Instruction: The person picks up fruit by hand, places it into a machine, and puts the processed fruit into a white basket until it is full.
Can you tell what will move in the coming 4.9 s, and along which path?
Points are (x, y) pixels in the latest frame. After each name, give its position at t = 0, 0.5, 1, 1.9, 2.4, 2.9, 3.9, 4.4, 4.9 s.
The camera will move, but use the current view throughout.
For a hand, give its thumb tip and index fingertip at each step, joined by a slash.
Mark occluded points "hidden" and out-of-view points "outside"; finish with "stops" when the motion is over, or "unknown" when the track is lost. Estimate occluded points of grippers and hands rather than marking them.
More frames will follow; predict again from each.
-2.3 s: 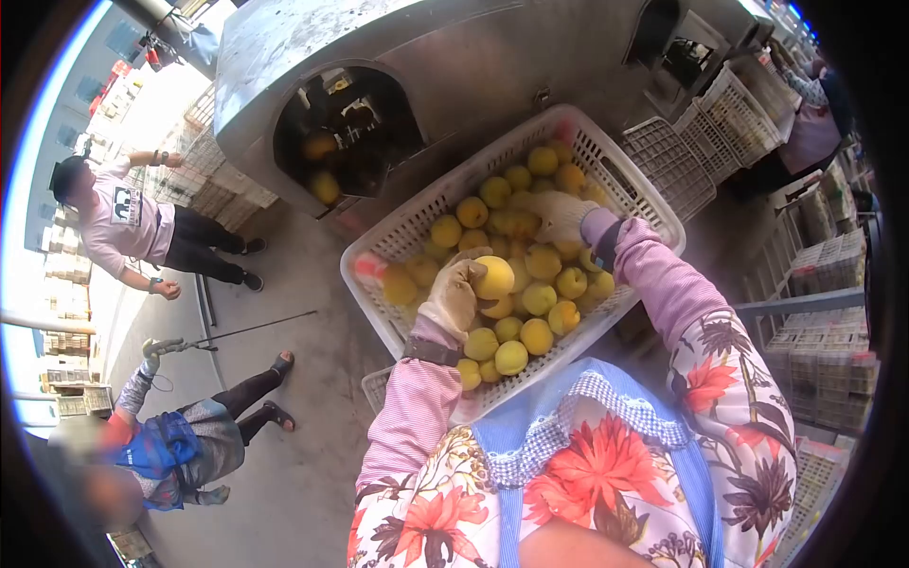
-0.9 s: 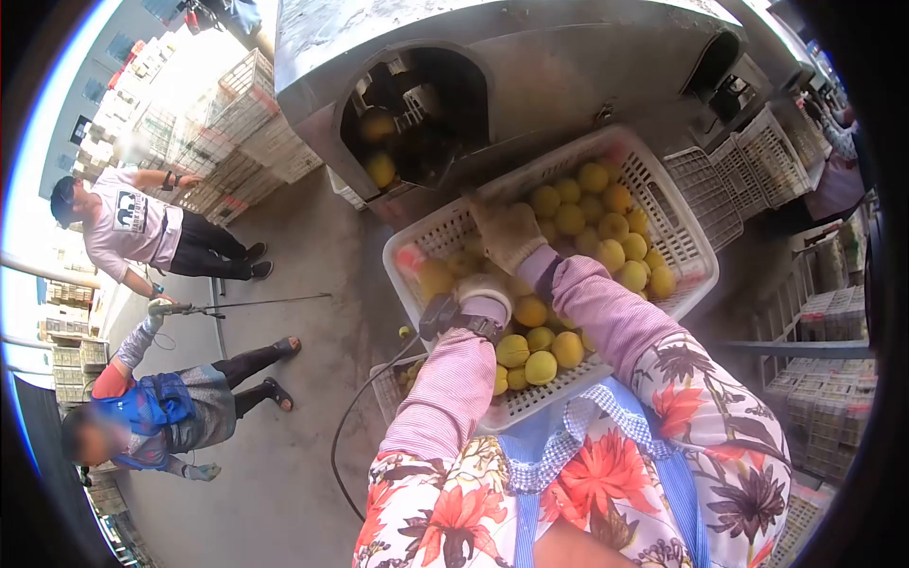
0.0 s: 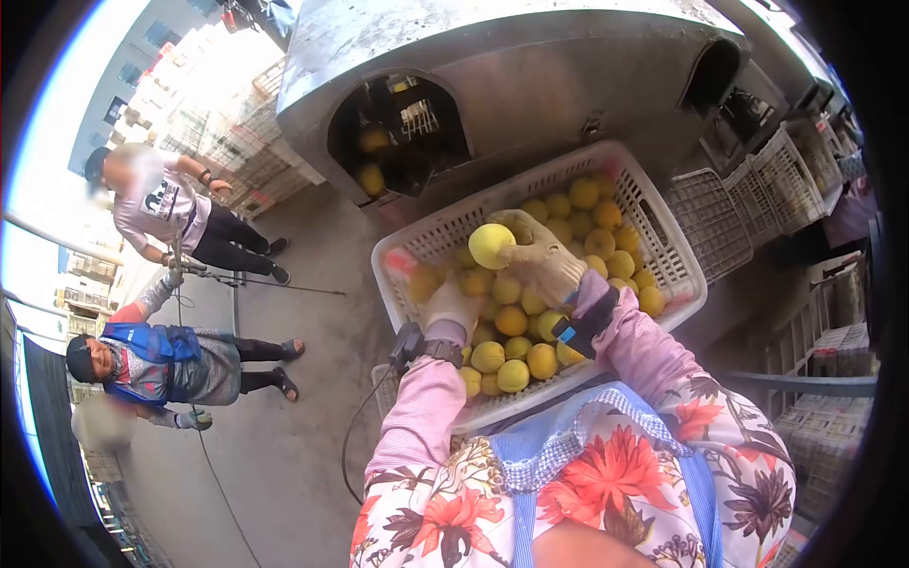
yellow-green peach: (491, 246) (425, 227) hidden hidden hidden hidden hidden hidden hidden
yellow peach: hidden (389, 275) (360, 268) (388, 147) hidden hidden hidden hidden hidden
yellow peach: hidden (414, 321) (379, 317) (377, 257) (381, 236) hidden hidden hidden hidden
yellow peach: hidden hidden hidden hidden hidden hidden (484, 223) (394, 162) hidden
left hand: (479, 289)/(463, 269) (378, 287)/(403, 268) (344, 282)/(367, 260) (349, 244)/(364, 228) (395, 249)/(402, 230) (515, 338)/(499, 314) (495, 239)/(483, 225) (383, 251)/(382, 234) (401, 267)/(409, 244)
right hand: (501, 251)/(490, 225) (411, 248)/(431, 204) (367, 148)/(383, 126) (381, 162)/(394, 118) (368, 259)/(384, 204) (361, 142)/(388, 115) (484, 233)/(490, 200) (382, 178)/(409, 137) (348, 227)/(374, 174)

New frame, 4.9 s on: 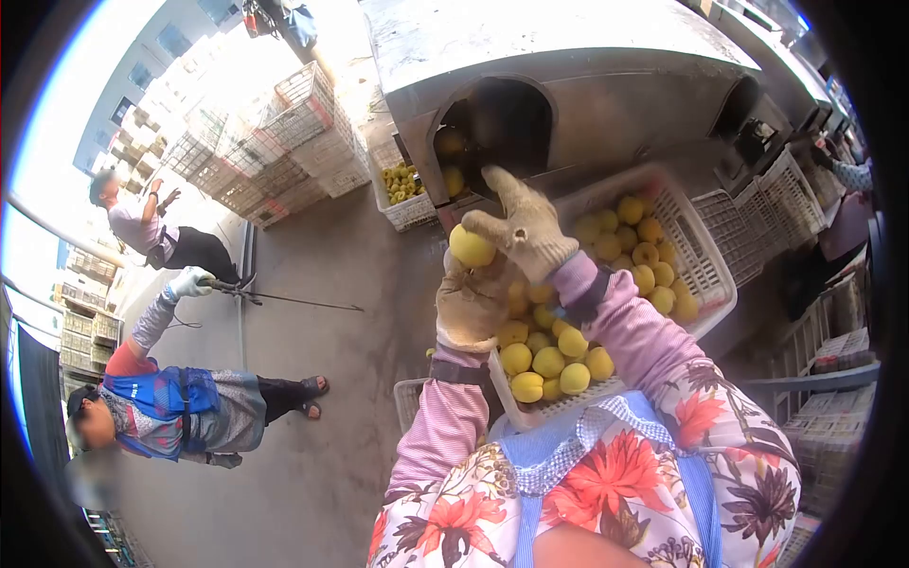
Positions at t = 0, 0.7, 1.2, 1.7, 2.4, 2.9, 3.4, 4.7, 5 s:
yellow-green peach: hidden hidden hidden (601, 230) (475, 148) hidden hidden hidden hidden
yellow peach: hidden hidden hidden (561, 270) (456, 256) (484, 196) hidden hidden hidden
yellow peach: hidden hidden hidden (576, 317) (474, 295) (488, 287) (466, 258) hidden hidden
yellow-green peach: hidden hidden hidden hidden hidden hidden hidden (559, 252) (542, 207)
left hand: (504, 271)/(508, 250) (593, 356)/(592, 335) (606, 375)/(598, 356) (570, 281)/(576, 269) (476, 266)/(451, 246) (487, 238)/(460, 225) (482, 252)/(473, 235) (511, 280)/(514, 259) (513, 291)/(505, 275)
right hand: (466, 226)/(487, 177) (500, 154)/(513, 138) (591, 243)/(595, 219) (620, 226)/(591, 226) (462, 164)/(484, 127) (472, 219)/(490, 176) (461, 190)/(467, 139) (574, 240)/(557, 240) (552, 196)/(537, 191)

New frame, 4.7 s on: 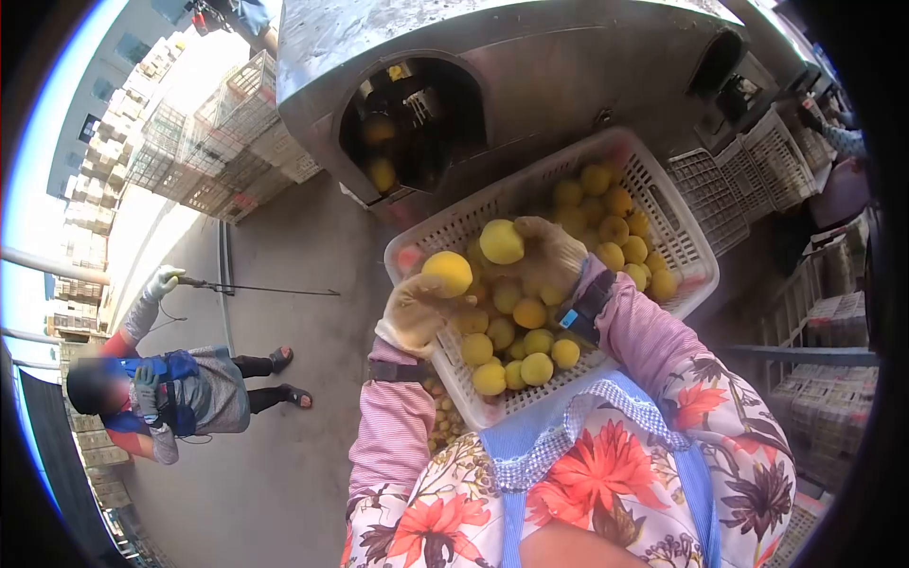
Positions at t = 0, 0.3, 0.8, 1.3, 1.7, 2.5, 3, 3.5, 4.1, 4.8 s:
yellow-green peach: (501, 241) (469, 197) (390, 116) hidden hidden hidden hidden hidden hidden hidden
yellow peach: hidden hidden hidden hidden hidden (388, 266) (382, 253) (410, 207) hidden hidden
yellow peach: hidden hidden hidden hidden hidden (413, 313) (402, 301) (444, 285) (411, 266) (407, 153)
left hand: (442, 282)/(447, 256) (461, 281)/(453, 264) (477, 273)/(469, 255) (466, 278)/(458, 258) (464, 285)/(456, 261) (367, 286)/(405, 256) (355, 273)/(394, 250) (395, 243)/(437, 232) (397, 258)/(412, 239) (501, 370)/(500, 350)
right hand: (516, 227)/(499, 227) (477, 185)/(466, 177) (383, 139)/(406, 99) (471, 256)/(465, 242) (494, 252)/(488, 236) (423, 268)/(424, 230) (391, 142)/(404, 111) (397, 224)/(410, 175) (366, 210)/(385, 164) (400, 169)/(410, 134)

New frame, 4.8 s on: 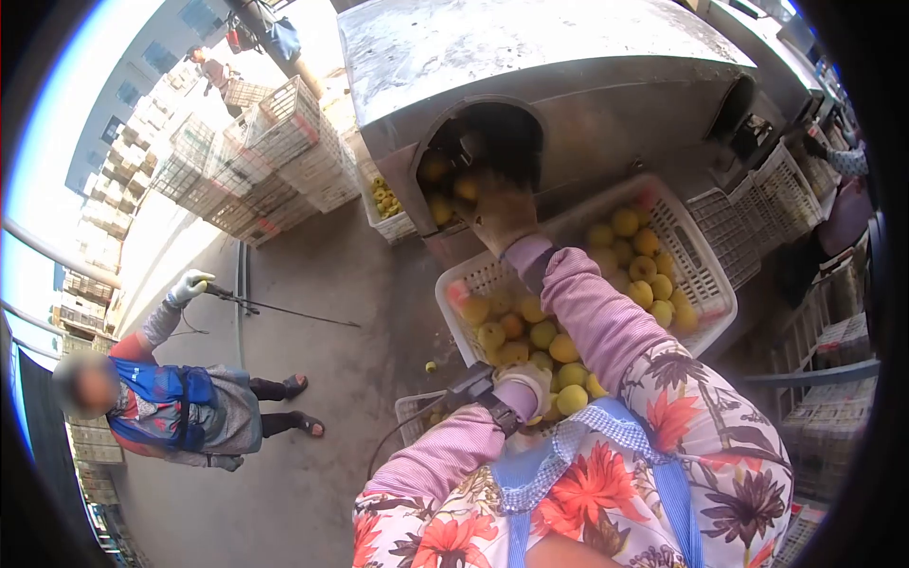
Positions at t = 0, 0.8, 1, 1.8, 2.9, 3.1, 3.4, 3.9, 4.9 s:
yellow peach: hidden hidden (488, 318) (446, 269) hidden hidden hidden hidden hidden
yellow peach: hidden hidden (509, 323) (404, 302) (468, 280) (483, 233) (463, 168) hidden hidden
left hand: (541, 399)/(538, 381) (549, 390)/(534, 371) (468, 315)/(492, 304) (456, 293)/(434, 268) (462, 283)/(455, 257) (472, 278)/(475, 261) (567, 323)/(545, 308) (502, 311)/(480, 292) (518, 302)/(502, 289)
right hand: (460, 204)/(471, 171) (532, 295)/(526, 288) (548, 260)/(530, 267) (446, 183)/(459, 147) (456, 269)/(470, 236) (471, 253)/(484, 213) (456, 193)/(471, 158) (623, 227)/(625, 204) (458, 179)/(463, 159)

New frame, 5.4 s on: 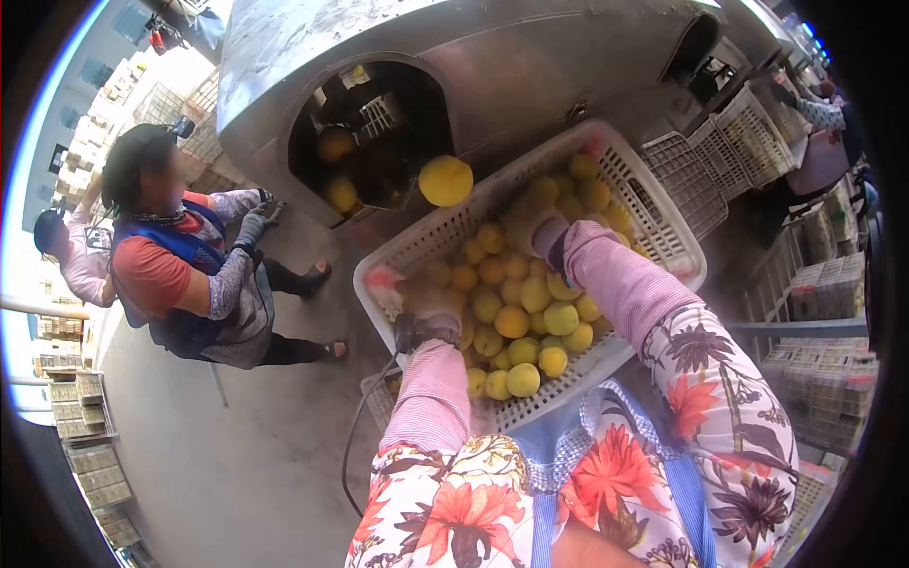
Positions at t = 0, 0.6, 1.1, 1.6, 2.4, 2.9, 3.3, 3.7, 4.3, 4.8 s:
yellow peach: hidden (520, 241) (361, 183) (342, 137) hidden hidden hidden hidden hidden hidden
yellow-green peach: hidden hidden (381, 296) (376, 298) (416, 301) (364, 155) hidden hidden hidden hidden
yellow-green peach: hidden hidden (395, 349) (392, 351) (436, 359) (425, 344) (391, 318) (369, 182) hidden hidden
left hand: (448, 295)/(418, 268) (441, 276)/(415, 260) (356, 319)/(387, 294) (352, 319)/(382, 302) (403, 323)/(403, 292) (387, 311)/(395, 285) (339, 290)/(375, 268) (420, 282)/(438, 276) (486, 305)/(460, 302) (494, 328)/(468, 309)
right hand: (515, 229)/(513, 220) (541, 211)/(510, 215) (361, 194)/(363, 147) (414, 200)/(436, 158) (418, 318)/(407, 285) (358, 183)/(381, 122) (380, 334)/(362, 266) (362, 202)/(375, 151) (460, 237)/(447, 208) (454, 273)/(446, 260)

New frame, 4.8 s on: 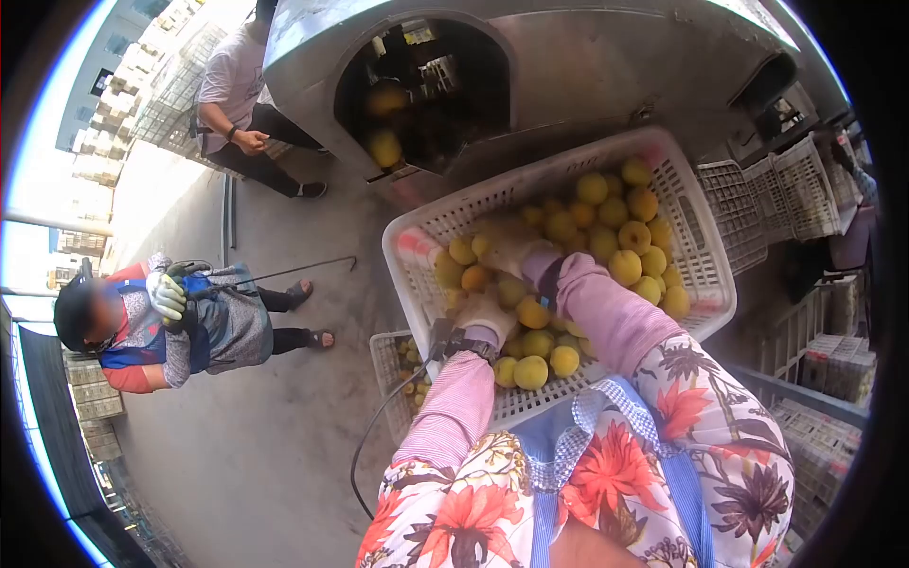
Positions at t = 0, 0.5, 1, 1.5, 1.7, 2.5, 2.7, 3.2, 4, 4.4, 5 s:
yellow peach: (486, 244) (424, 139) hidden hidden hidden hidden hidden hidden hidden hidden hidden
yellow peach: hidden hidden hidden (464, 345) (458, 338) (417, 244) (426, 251) (404, 81) hidden hidden hidden
yellow-green peach: hidden hidden hidden hidden hidden hidden hidden hidden (555, 235) (501, 268) (409, 104)
yellow peach: hidden hidden hidden hidden hidden hidden hidden hidden (550, 282) (508, 319) (427, 258)
left hand: (514, 312)/(492, 286) (518, 330)/(506, 312) (519, 328)/(501, 311) (445, 293)/(477, 272) (433, 288)/(466, 261) (393, 232)/(422, 221) (377, 215)/(429, 203) (552, 345)/(539, 311) (547, 279)/(548, 248) (495, 292)/(504, 252) (447, 265)/(424, 237)
right hand: (486, 247)/(481, 233) (419, 163)/(445, 111) (392, 83)/(421, 79) (476, 311)/(481, 246) (464, 302)/(475, 230) (390, 163)/(400, 101) (422, 276)/(398, 218) (407, 109)/(420, 72) (554, 253)/(557, 199) (505, 309)/(500, 234) (401, 123)/(423, 84)

